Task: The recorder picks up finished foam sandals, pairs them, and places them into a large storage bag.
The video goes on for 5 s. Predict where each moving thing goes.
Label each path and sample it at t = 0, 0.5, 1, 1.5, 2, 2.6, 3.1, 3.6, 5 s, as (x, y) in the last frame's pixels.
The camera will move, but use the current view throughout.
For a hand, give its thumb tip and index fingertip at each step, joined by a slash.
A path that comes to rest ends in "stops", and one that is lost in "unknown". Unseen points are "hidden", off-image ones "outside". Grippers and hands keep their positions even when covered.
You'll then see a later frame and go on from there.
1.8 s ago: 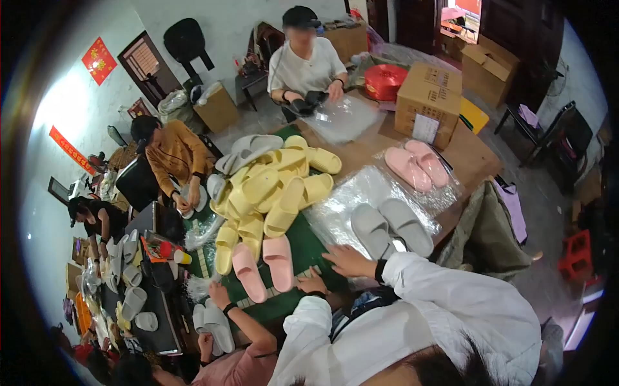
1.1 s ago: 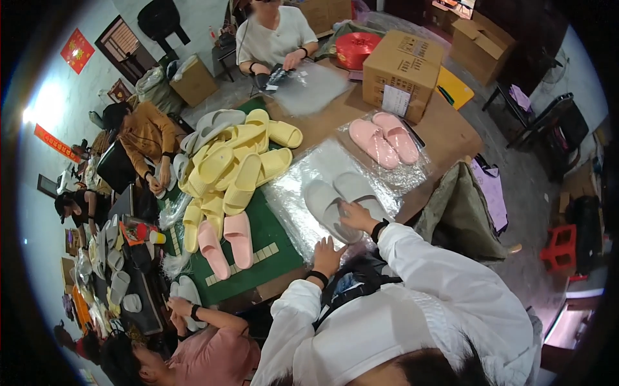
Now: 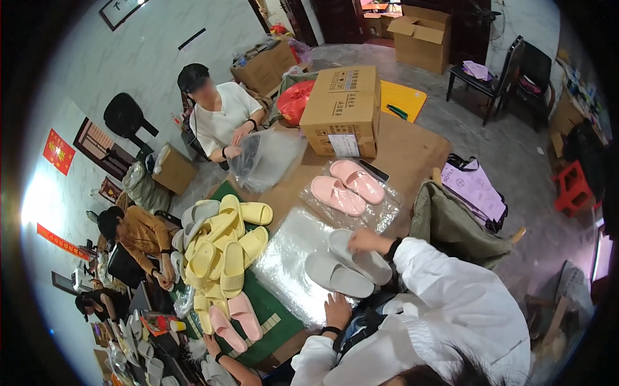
pair of gray foam sandals: (348, 265) (348, 265) (348, 265) (348, 265) (346, 266) (341, 266) (351, 308) (351, 290) (454, 290)
bagged pair of pink sandals: (347, 187) (346, 190) (329, 197) stops
black smartphone: (374, 171) (374, 171) (365, 174) (377, 183) stops
clear plastic bag: (298, 259) (298, 259) (298, 259) (298, 259) (298, 259) (300, 259) (302, 269) (305, 270) (454, 285)
left hand: (349, 306)/(341, 293) (352, 311)/(345, 300) (351, 313)/(346, 303) (352, 309)/(347, 300) (352, 306)/(346, 299) (333, 307)/(333, 294) (313, 289)/(312, 281) (324, 301)/(322, 287) (460, 275)/(466, 271)
right hand: (351, 245)/(353, 247) (362, 192)/(367, 184) (373, 191)/(380, 170) (380, 193)/(387, 176) (354, 283)/(353, 276) (336, 280)/(339, 268) (356, 314)/(352, 311) (342, 310)/(344, 300) (448, 298)/(452, 291)

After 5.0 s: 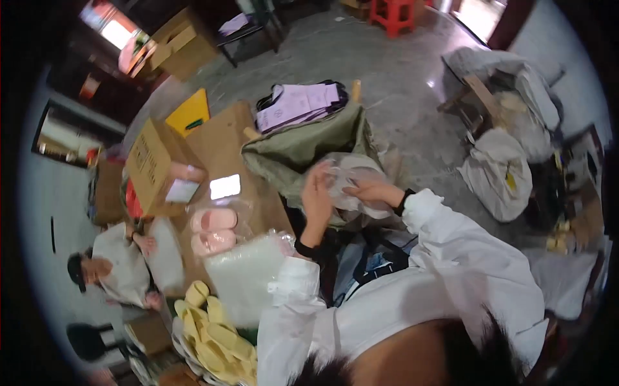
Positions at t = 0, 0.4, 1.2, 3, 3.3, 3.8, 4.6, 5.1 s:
pair of gray foam sandals: (354, 181) (313, 181) hidden hidden hidden hidden hidden hidden
clear plastic bag: (348, 179) (315, 180) hidden hidden hidden hidden hidden hidden
left hand: (323, 177)/(326, 168) (296, 190)/(292, 190) (417, 208)/(418, 206) (508, 222)/(499, 216) (499, 226)/(492, 218) (487, 255)/(485, 242) (515, 266)/(516, 249) (530, 260)/(520, 249)
right hand: (349, 195)/(349, 185) (377, 237)/(378, 226) (452, 273)/(447, 272) (546, 195)/(548, 203) (545, 196)/(549, 203) (546, 198)/(550, 205) (509, 250)/(516, 252) (504, 250)/(506, 250)

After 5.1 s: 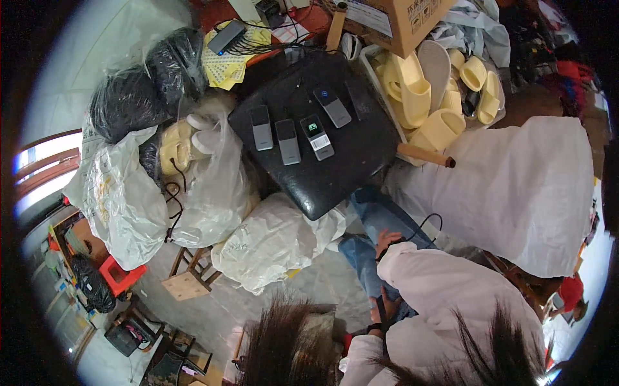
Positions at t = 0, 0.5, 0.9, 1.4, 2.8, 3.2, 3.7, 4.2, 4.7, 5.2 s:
dark gray power bank: (359, 99) (359, 99) (338, 103) (353, 96) (361, 69) (340, 112) (335, 131) (330, 130) (348, 129) (347, 125)
left hand: (403, 295)/(380, 287) (401, 296)/(381, 286) (391, 300)/(373, 291) (396, 300)/(376, 291) (397, 288)/(378, 281) (347, 169)/(325, 162) (351, 129)/(319, 122) (344, 142)/(311, 123) (365, 140)/(332, 127) (363, 138)/(329, 127)
right hand: (374, 269)/(377, 256) (371, 246)/(371, 236) (347, 114)/(362, 106) (349, 113)/(369, 100) (379, 64)/(370, 73) (364, 116)/(348, 119) (358, 141)/(346, 146) (328, 105)/(325, 111) (340, 109)/(345, 113) (340, 105)/(345, 109)

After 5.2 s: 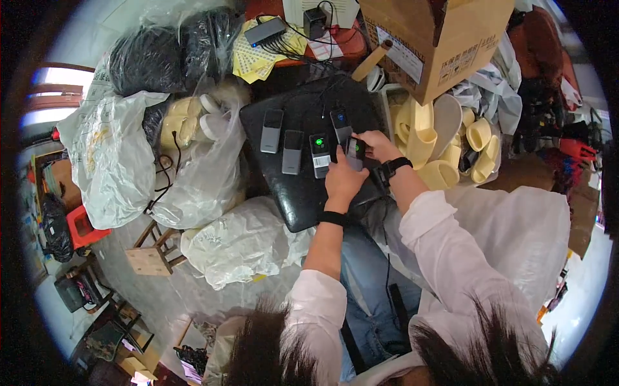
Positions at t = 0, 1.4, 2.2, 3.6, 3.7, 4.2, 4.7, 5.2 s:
dark gray power bank: (355, 153) outside outside outside outside outside outside outside
left hand: (366, 169)/(337, 150) outside outside outside outside outside outside outside
right hand: (353, 132)/(356, 137) outside outside outside outside outside outside outside

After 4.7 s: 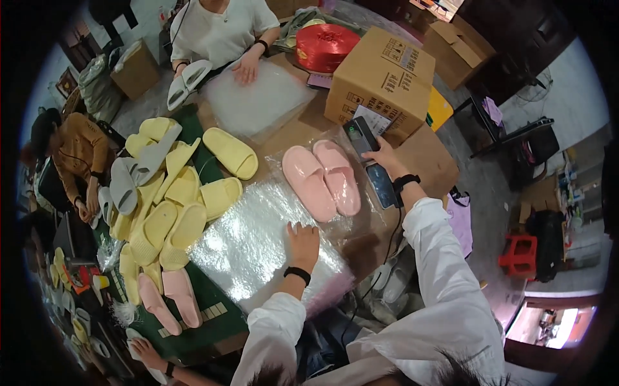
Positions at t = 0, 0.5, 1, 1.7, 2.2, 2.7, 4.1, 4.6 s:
bagged pair of pink sandals: (321, 179) (321, 179) (321, 179) (329, 199) (349, 246) (440, 331) (409, 279) (409, 279)
dark gray power bank: (362, 139) (344, 137) (339, 133) (342, 138) stops
large olive green storage bag: (397, 285) (397, 285) (397, 285) (397, 285) (397, 285) (397, 285) (410, 274) (423, 275)
left hand: (314, 236)/(313, 231) (324, 257)/(322, 251) (327, 279)/(327, 260) (313, 303)/(305, 291) (311, 305)/(306, 289) (352, 325)/(363, 310) (359, 318)/(364, 312) (340, 315)/(339, 300)
right hand: (363, 155)/(368, 138) (350, 153)/(356, 135) (348, 146)/(355, 127) (341, 233)/(348, 222) (389, 213)/(385, 207) (480, 336)/(481, 331) (368, 321)/(367, 319) (364, 297)/(364, 293)

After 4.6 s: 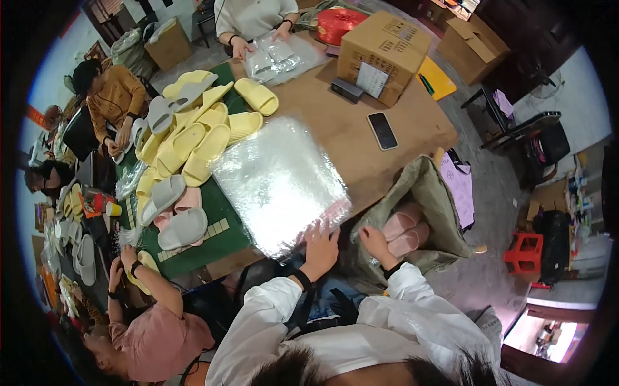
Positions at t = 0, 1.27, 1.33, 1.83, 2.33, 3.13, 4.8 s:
black smartphone: (382, 131) (382, 131) (382, 131) (382, 131) (382, 131) (382, 131) (323, 109)
pair of gray foam sandals: (173, 214) (173, 214) (173, 214) (177, 211) (190, 194) (293, 173) (292, 185)
left hand: (335, 245)/(335, 228) (298, 226)/(296, 218) (278, 219)/(275, 210) (189, 209)/(160, 209) (190, 201)/(178, 193) (298, 203)/(295, 197) (308, 259)/(306, 252)
right hand: (360, 232)/(361, 231) (291, 216)/(292, 215) (289, 210)/(291, 211) (283, 211)/(289, 212) (276, 222)/(282, 220) (367, 166)/(379, 161) (324, 127)/(334, 104)

